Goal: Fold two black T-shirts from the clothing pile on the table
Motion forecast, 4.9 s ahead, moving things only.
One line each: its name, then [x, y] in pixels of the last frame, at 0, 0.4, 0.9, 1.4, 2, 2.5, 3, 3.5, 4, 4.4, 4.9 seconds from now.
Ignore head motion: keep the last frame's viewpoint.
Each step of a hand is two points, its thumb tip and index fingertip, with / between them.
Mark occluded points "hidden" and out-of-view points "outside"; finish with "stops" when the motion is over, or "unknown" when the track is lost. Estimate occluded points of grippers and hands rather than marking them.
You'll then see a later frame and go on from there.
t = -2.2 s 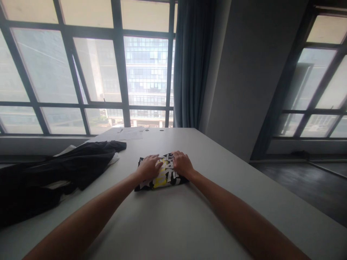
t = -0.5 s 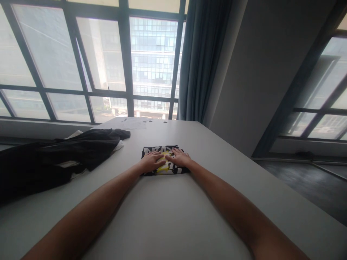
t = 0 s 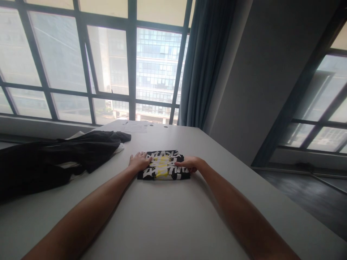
black T-shirt with white and yellow lettering: [163, 165] [170, 164] [207, 158] [214, 160] [215, 158] [220, 157] stops
black Nike T-shirt: [78, 151] [78, 151] [78, 151] [78, 151] [78, 151] [78, 151] [78, 151] [78, 151] [81, 151] [76, 153] [141, 161]
left hand: [152, 157]/[148, 154] [148, 154]/[147, 153] [149, 156]/[148, 158] [149, 156]/[149, 158] [150, 156]/[148, 158] [150, 156]/[148, 159] [146, 156]/[144, 157] [111, 147]/[112, 148] [133, 147]/[128, 144] [115, 146]/[114, 145] [172, 157]/[172, 156]
right hand: [174, 165]/[183, 166] [179, 160]/[183, 161] [225, 155]/[227, 154] [229, 162]/[237, 161] [218, 158]/[219, 156] [211, 153]/[216, 155] [199, 156]/[202, 153] [198, 158]/[201, 155] [198, 158]/[200, 156] [198, 158]/[200, 156] [190, 160]/[189, 152]

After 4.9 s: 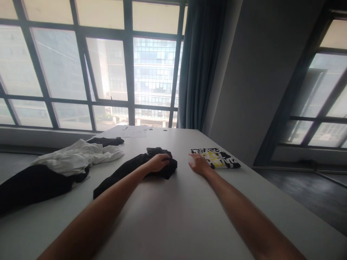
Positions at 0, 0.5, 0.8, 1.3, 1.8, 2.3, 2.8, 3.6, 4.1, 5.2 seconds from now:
black Nike T-shirt: [140, 166] [153, 165] [159, 175] [158, 164] [164, 159] [161, 159] [166, 159] [161, 171] [168, 163] [174, 193]
right hand: [190, 162]/[189, 154] [177, 164]/[174, 159] [180, 163]/[177, 158] [183, 151]/[183, 153] [203, 147]/[203, 148] [196, 150]/[199, 152] [196, 151]/[196, 153] [179, 168]/[179, 165] [184, 170]/[185, 168] [183, 145]/[181, 140]

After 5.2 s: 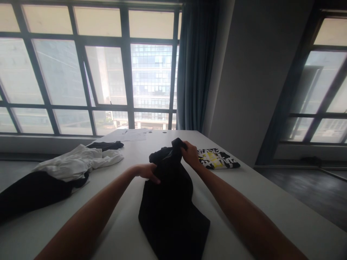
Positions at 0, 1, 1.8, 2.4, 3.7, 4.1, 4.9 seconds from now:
black Nike T-shirt: [171, 195] [153, 169] [173, 177] [156, 168] [153, 165] [155, 166] [151, 166]
left hand: [159, 183]/[161, 177] [130, 149]/[131, 148] [163, 160]/[159, 157] unknown
right hand: [181, 147]/[179, 142] [202, 148]/[201, 148] [172, 160]/[175, 157] [174, 154]/[176, 150] [171, 163]/[169, 161] [180, 156]/[181, 155] [181, 160]/[176, 153]

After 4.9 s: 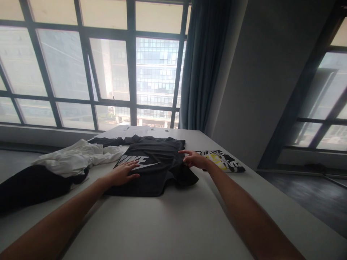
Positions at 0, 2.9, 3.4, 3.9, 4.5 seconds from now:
black Nike T-shirt: [153, 165] [159, 178] [161, 177] [161, 176] [157, 177]
left hand: [139, 176]/[140, 165] [140, 158]/[139, 156] stops
right hand: [184, 161]/[178, 153] [184, 153]/[184, 152] [192, 145]/[193, 145] [190, 144]/[192, 147] [165, 146]/[164, 143]

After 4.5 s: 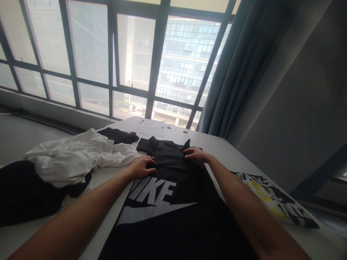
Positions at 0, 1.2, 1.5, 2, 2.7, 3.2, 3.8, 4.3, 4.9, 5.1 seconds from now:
black Nike T-shirt: [173, 196] [171, 196] [170, 195] [170, 194] [172, 194] [171, 193] [172, 193] [173, 195] [178, 202] [178, 202]
left hand: [155, 170]/[156, 164] [155, 170]/[156, 164] [155, 170]/[156, 164] [156, 170]/[156, 163] [156, 170]/[156, 163] [156, 169]/[156, 163] [156, 169]/[156, 163] [156, 169]/[155, 163] [152, 171]/[151, 169] [151, 176]/[149, 172]
right hand: [187, 155]/[186, 150] [184, 153]/[189, 150] [184, 150]/[191, 148] [193, 153]/[193, 151] [200, 154]/[201, 155] [193, 150]/[194, 150] [182, 157]/[185, 153] [198, 169]/[202, 162] [215, 198]/[219, 195] [212, 209]/[214, 197]

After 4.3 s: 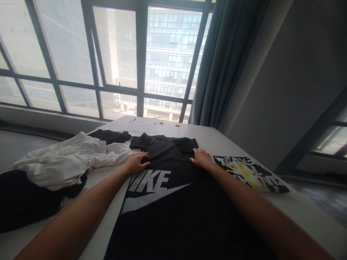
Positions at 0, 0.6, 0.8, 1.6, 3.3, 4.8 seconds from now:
left hand: [150, 163]/[150, 158] [147, 165]/[146, 164] [146, 170]/[144, 167] [145, 171]/[143, 168] [163, 133]/[161, 133] [158, 157]/[158, 159]
right hand: [190, 159]/[193, 152] [206, 181]/[209, 178] [203, 191]/[204, 181] [195, 189]/[194, 171] [200, 169]/[201, 169] [186, 151]/[189, 150]

